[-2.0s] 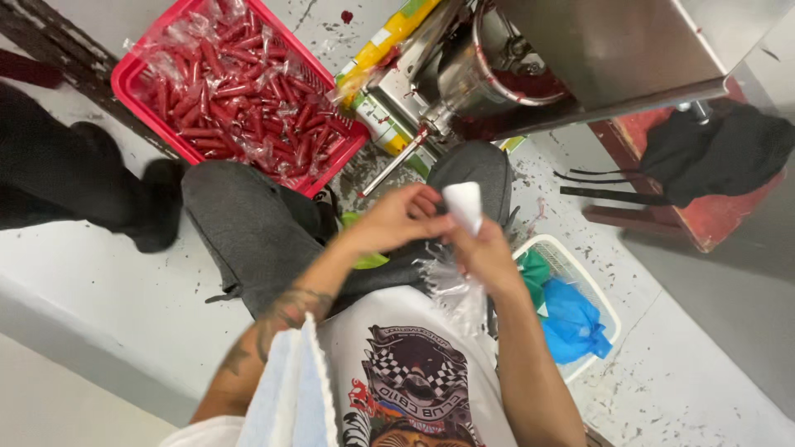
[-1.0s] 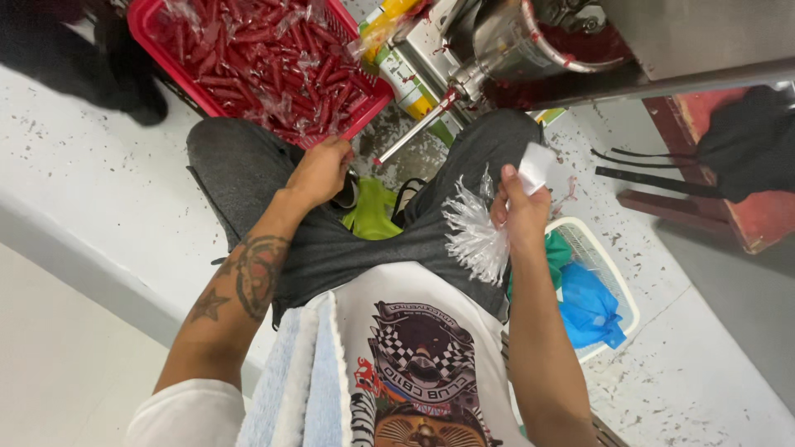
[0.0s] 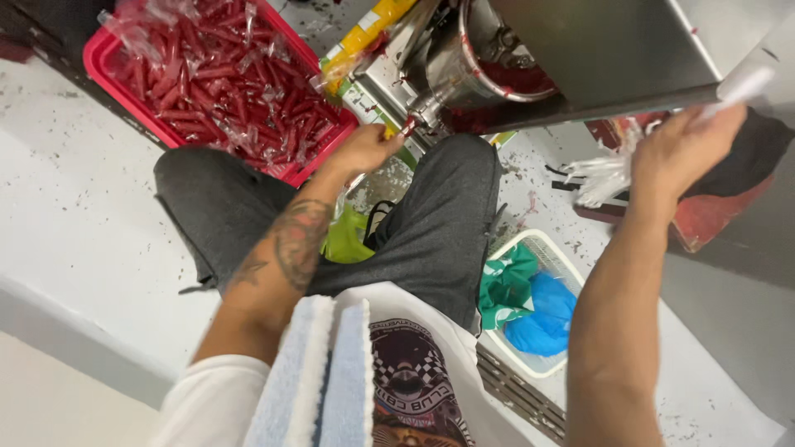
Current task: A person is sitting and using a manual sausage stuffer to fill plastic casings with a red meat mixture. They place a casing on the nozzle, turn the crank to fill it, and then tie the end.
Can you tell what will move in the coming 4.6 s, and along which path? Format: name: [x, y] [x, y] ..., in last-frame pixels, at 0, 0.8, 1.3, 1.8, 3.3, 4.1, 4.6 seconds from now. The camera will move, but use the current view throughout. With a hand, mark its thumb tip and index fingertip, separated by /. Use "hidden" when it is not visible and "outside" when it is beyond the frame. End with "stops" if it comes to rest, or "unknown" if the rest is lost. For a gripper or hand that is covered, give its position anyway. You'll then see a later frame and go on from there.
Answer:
bundle of clear plastic casings: [646, 149] hidden hidden hidden [495, 269] [436, 241] [450, 238]
plastic sausage casing: [397, 137] [355, 185] [349, 192] [338, 193] [306, 105] hidden hidden
plastic sausage casing: hidden hidden hidden hidden hidden [426, 201] [395, 203]
left hand: [407, 144]/[391, 150] [379, 169]/[383, 171] [371, 176]/[381, 176] [360, 180]/[366, 189] [304, 140]/[290, 115] [434, 208]/[422, 196] [399, 192]/[385, 195]

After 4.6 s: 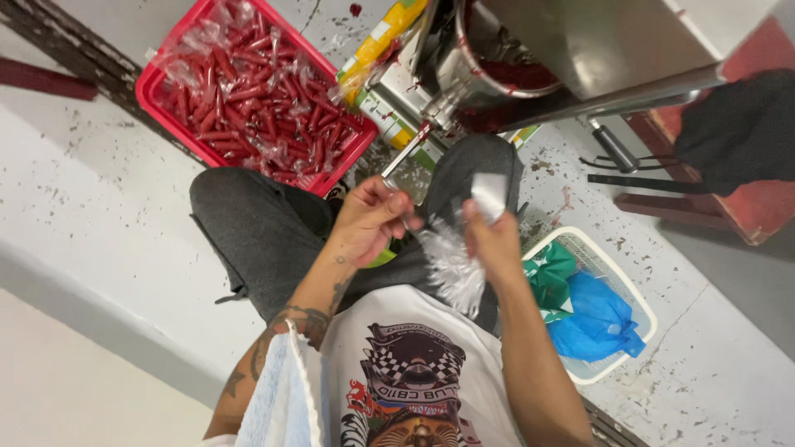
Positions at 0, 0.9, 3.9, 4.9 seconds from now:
bundle of clear plastic casings: [466, 248] [482, 247] [675, 320] [451, 259]
metal crank handle: [609, 140] [609, 140] [684, 203] [582, 163]
plastic sausage casing: [407, 217] [356, 187] [371, 203] hidden
left hand: [410, 206]/[398, 210] [347, 203]/[355, 196] [380, 209]/[388, 209] [435, 214]/[443, 207]
right hand: [467, 209]/[466, 232] [484, 202]/[489, 225] [682, 312]/[691, 282] [439, 232]/[445, 234]

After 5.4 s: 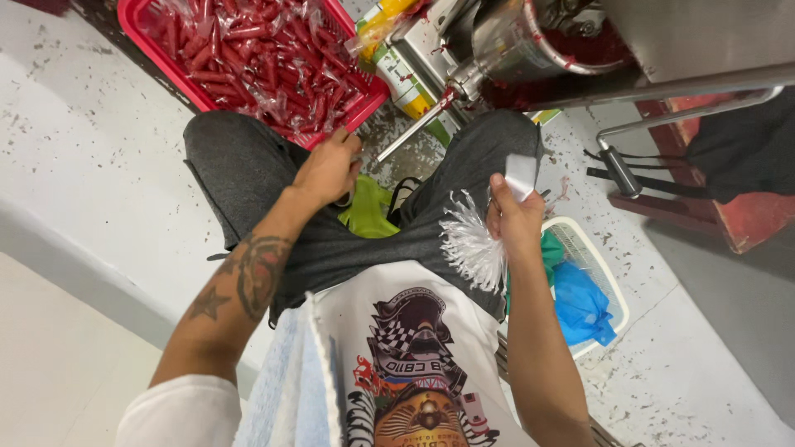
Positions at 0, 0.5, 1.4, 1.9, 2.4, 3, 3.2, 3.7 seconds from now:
bundle of clear plastic casings: [489, 230] [486, 233] [561, 256] [783, 120] [593, 206] [619, 177] [663, 163] [495, 253]
metal crank handle: [612, 149] [612, 149] [644, 172] [647, 145] [650, 123] [695, 94] hidden hidden
plastic sausage casing: [354, 168] [371, 161] [403, 142] [394, 148] [372, 165] [363, 175] [360, 176] [357, 164]
left hand: [357, 172]/[357, 161] [353, 181]/[362, 171] [415, 157]/[396, 166] [412, 146]/[411, 151] [399, 154]/[399, 157] [392, 162]/[392, 173] [385, 174]/[391, 175] [371, 154]/[371, 153]
right hand: [497, 179]/[500, 209] [496, 182]/[499, 211] [592, 240]/[599, 233] outside [638, 162]/[629, 169] [660, 136]/[650, 137] [718, 102]/[697, 124] [500, 204]/[494, 211]

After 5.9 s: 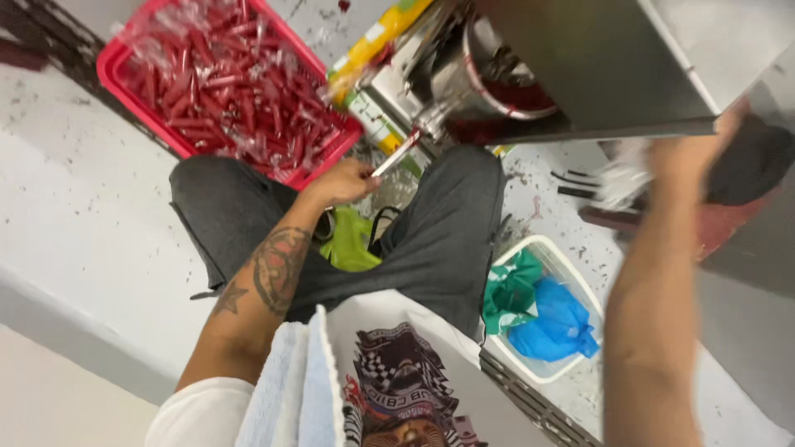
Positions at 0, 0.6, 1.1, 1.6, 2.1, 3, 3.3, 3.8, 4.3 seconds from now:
bundle of clear plastic casings: [634, 171] [601, 346] [589, 347] [536, 260] [532, 280] [431, 268] [432, 266] [469, 249] [473, 248]
metal crank handle: hidden [643, 234] [635, 237] [590, 179] [591, 194] [629, 157] stops
plastic sausage casing: [376, 174] [351, 208] [343, 215] [340, 219] [346, 212] hidden hidden hidden hidden
plastic sausage casing: hidden hidden hidden hidden hidden [425, 242] [411, 227] [327, 188] [359, 198]
left hand: [383, 194]/[381, 198] [368, 199]/[373, 205] [363, 203]/[369, 207] [363, 215]/[368, 211] [362, 211]/[366, 207] [426, 225]/[421, 212] [401, 204]/[402, 204] [327, 204]/[330, 193] [361, 208]/[363, 202]
right hand: [690, 112]/[701, 93] [608, 315]/[638, 304] [603, 311]/[634, 300] [547, 235]/[563, 241] [541, 254]/[563, 249] [425, 240]/[428, 242] [437, 225]/[437, 239] [479, 205]/[479, 221] [500, 205]/[492, 222]

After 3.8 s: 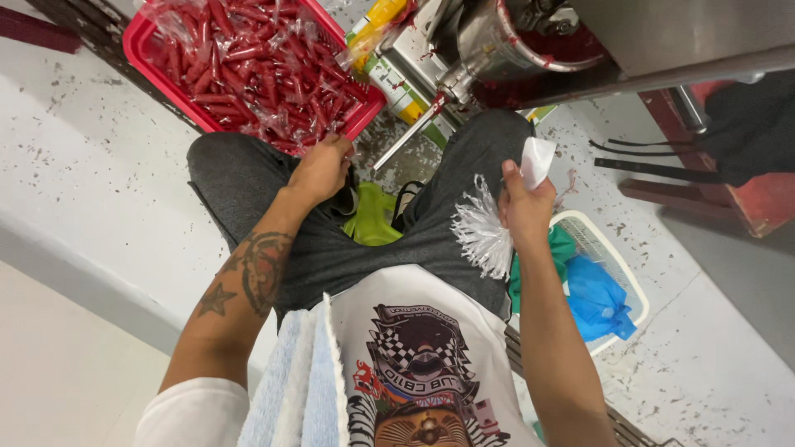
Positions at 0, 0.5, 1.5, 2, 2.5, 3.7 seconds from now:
bundle of clear plastic casings: [497, 217] [501, 216] hidden hidden hidden [450, 240]
plastic sausage casing: [348, 155] [380, 165] [386, 168] [372, 177] [360, 190] hidden
left hand: [348, 171]/[351, 160] [383, 175]/[385, 169] [405, 156]/[408, 164] [397, 164]/[393, 169] [385, 179]/[389, 178] [443, 183]/[446, 175]
right hand: [509, 170]/[509, 188] [532, 169]/[522, 188] unknown

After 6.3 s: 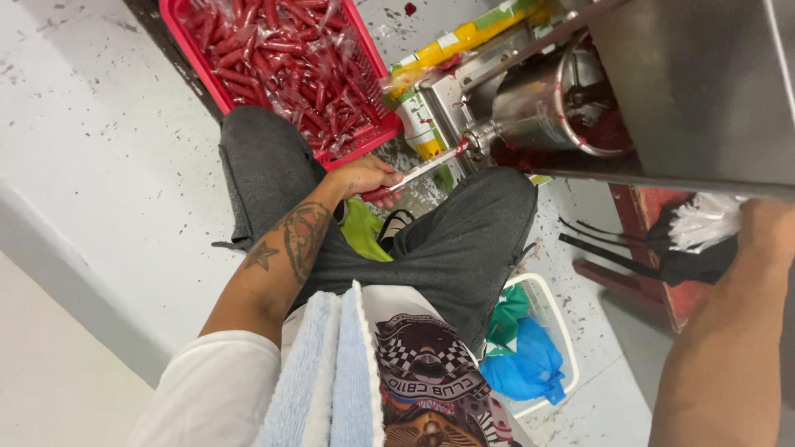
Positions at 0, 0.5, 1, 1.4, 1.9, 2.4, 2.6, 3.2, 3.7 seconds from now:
bundle of clear plastic casings: [711, 220] [724, 219] outside [512, 325] [461, 271] [484, 270] [483, 271] [564, 264] [547, 275]
metal crank handle: hidden hidden outside [632, 216] [632, 216] [632, 216] [632, 216] [640, 206] [631, 210]
plastic sausage casing: hidden hidden hidden hidden [456, 223] [379, 192] [368, 176] [389, 191] [382, 191]
left hand: [405, 186]/[405, 194] [400, 189]/[399, 199] [401, 196]/[407, 196] [391, 175]/[381, 140] [460, 216]/[467, 209] [386, 202]/[385, 191] [366, 188]/[369, 181] [398, 207]/[398, 192] [387, 206]/[389, 191]
right hand: [747, 215]/[746, 205] [756, 205]/[767, 218] [790, 409]/outside [535, 286]/[532, 290] [465, 235]/[465, 234] [510, 227]/[497, 249] [513, 225]/[498, 251] [604, 243]/[617, 236] [579, 243]/[604, 233]

